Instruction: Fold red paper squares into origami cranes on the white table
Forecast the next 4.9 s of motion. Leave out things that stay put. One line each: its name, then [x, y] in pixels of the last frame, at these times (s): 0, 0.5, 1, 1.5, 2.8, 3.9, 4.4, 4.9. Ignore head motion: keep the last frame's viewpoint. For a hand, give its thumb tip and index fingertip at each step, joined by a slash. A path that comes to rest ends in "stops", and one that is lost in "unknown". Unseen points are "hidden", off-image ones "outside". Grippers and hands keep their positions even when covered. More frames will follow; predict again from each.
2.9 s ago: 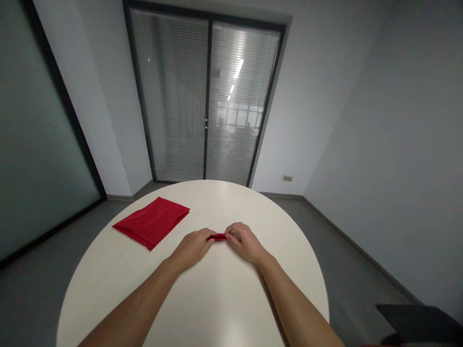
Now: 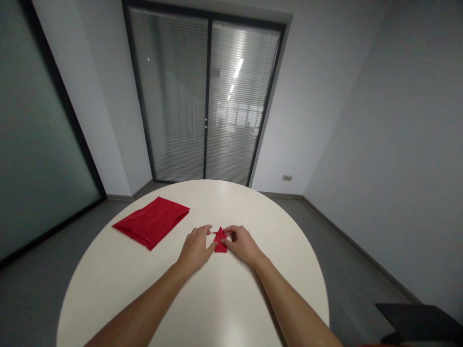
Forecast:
left hand: [213, 241]/[213, 228] [214, 242]/[216, 236] [215, 244]/[219, 241] [217, 251]/[222, 251] [213, 243]/[219, 240] [214, 238]/[213, 237] [213, 241]/[215, 237] [214, 241]/[211, 231]
right hand: [223, 240]/[223, 234] [224, 243]/[224, 236] [227, 245]/[225, 242] [227, 251]/[221, 251] [221, 245]/[217, 242] [223, 242]/[221, 238] [223, 242]/[219, 237] [226, 240]/[226, 238]

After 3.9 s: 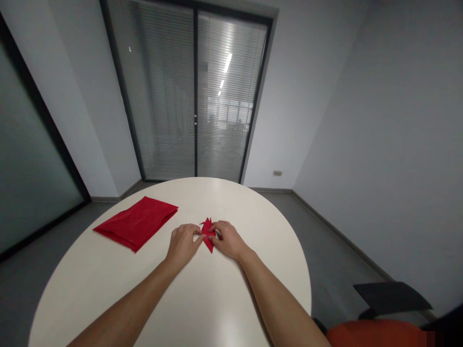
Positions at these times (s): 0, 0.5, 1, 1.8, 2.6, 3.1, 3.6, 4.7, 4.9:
red origami crane: [208, 233] [208, 232] [208, 232] [210, 228] [215, 243] [209, 238] stops
left hand: [202, 234]/[201, 234] [201, 237]/[203, 233] [202, 237]/[199, 227] [198, 230]/[204, 227] [205, 242]/[212, 242] [202, 241]/[210, 241] [203, 237]/[209, 234] [203, 237]/[207, 226] [204, 238]/[211, 235]
right hand: [211, 238]/[209, 234] [211, 238]/[207, 233] [214, 235]/[214, 233] [215, 227]/[210, 227] [220, 240]/[208, 245] [217, 241]/[206, 242] [212, 236]/[213, 244] [212, 233]/[209, 229] [214, 232]/[207, 225]

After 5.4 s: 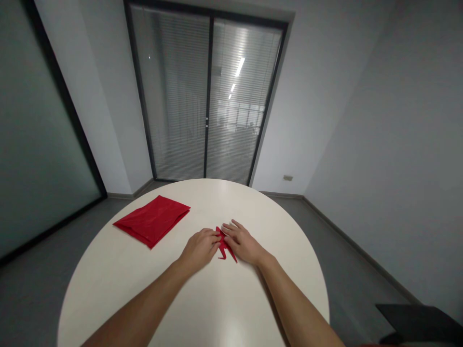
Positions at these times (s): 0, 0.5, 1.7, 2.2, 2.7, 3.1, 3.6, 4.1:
red origami crane: [223, 242] [221, 240] [224, 234] [225, 226] [219, 227] [222, 228] stops
left hand: [219, 242]/[224, 240] [216, 240]/[221, 236] [215, 240]/[220, 231] [216, 234]/[218, 225] [213, 226]/[213, 227] [215, 227]/[216, 226] [217, 227]/[206, 217] [218, 229]/[210, 222]
right hand: [226, 238]/[216, 231] [227, 240]/[217, 237] [227, 233]/[225, 234] [229, 227]/[228, 223] [224, 232]/[224, 217] [224, 233]/[224, 223] [225, 234]/[222, 224] [224, 232]/[226, 227]

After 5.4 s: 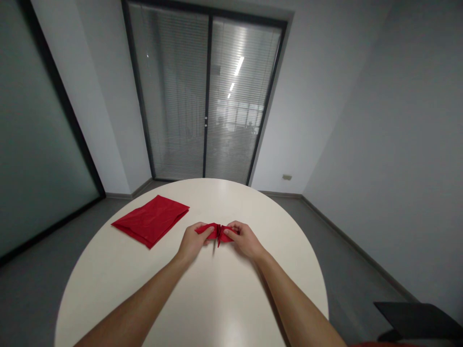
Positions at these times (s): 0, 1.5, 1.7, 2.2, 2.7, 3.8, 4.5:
red origami crane: [218, 233] [220, 234] [220, 235] [221, 238] [221, 237] [225, 239] [255, 210]
left hand: [217, 227]/[214, 228] [216, 228]/[211, 227] [213, 229]/[210, 225] [218, 245]/[223, 234] [216, 243]/[219, 229] [214, 238]/[219, 235] [208, 234]/[212, 229]
right hand: [223, 230]/[225, 232] [227, 228]/[229, 228] [227, 228]/[227, 227] [229, 231]/[226, 229] [229, 234]/[225, 230] [225, 235]/[223, 232] [258, 210]/[259, 213]

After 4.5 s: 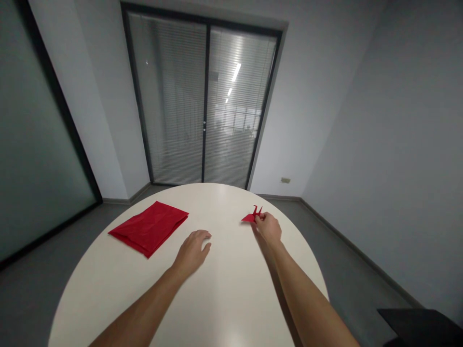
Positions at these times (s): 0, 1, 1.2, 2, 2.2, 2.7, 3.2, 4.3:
creased red paper square: [150, 227] [150, 227] [148, 228] [149, 226] [152, 226] [151, 222] [206, 238] [206, 247]
left hand: [207, 243]/[211, 238] [187, 230]/[187, 219] [171, 230]/[165, 218] [171, 230]/[165, 225] [171, 232]/[167, 226] [165, 222]/[165, 221] [213, 250]/[217, 246] [213, 252]/[210, 240]
right hand: [258, 217]/[258, 219] [254, 220]/[258, 221] [243, 228]/[245, 231] [234, 239]/[237, 245] [234, 239]/[237, 245] [233, 239]/[237, 244] [248, 218]/[243, 225] [256, 213]/[253, 206]

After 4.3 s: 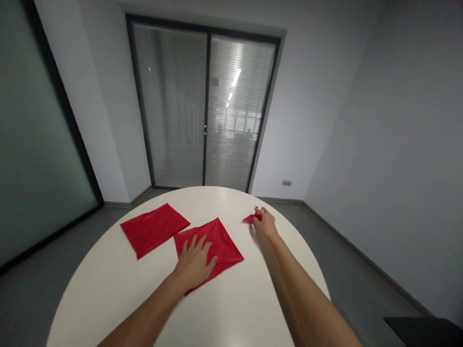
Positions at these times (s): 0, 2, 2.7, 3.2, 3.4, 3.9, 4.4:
red origami crane: [255, 217] [218, 243] [217, 243] [217, 242] [218, 242] [219, 241] [253, 220]
creased red paper square: [207, 251] [199, 249] stops
left hand: [214, 256]/[211, 244] [214, 243]/[210, 236] [214, 242]/[210, 236] [215, 240]/[209, 236] [215, 241]/[210, 237] [217, 242]/[210, 237] [217, 260]/[218, 247]
right hand: [256, 217]/[254, 210] [226, 232]/[225, 229] [227, 234]/[226, 233] [228, 234]/[226, 230] [227, 235]/[226, 228] [223, 237]/[224, 242] [255, 218]/[255, 221]

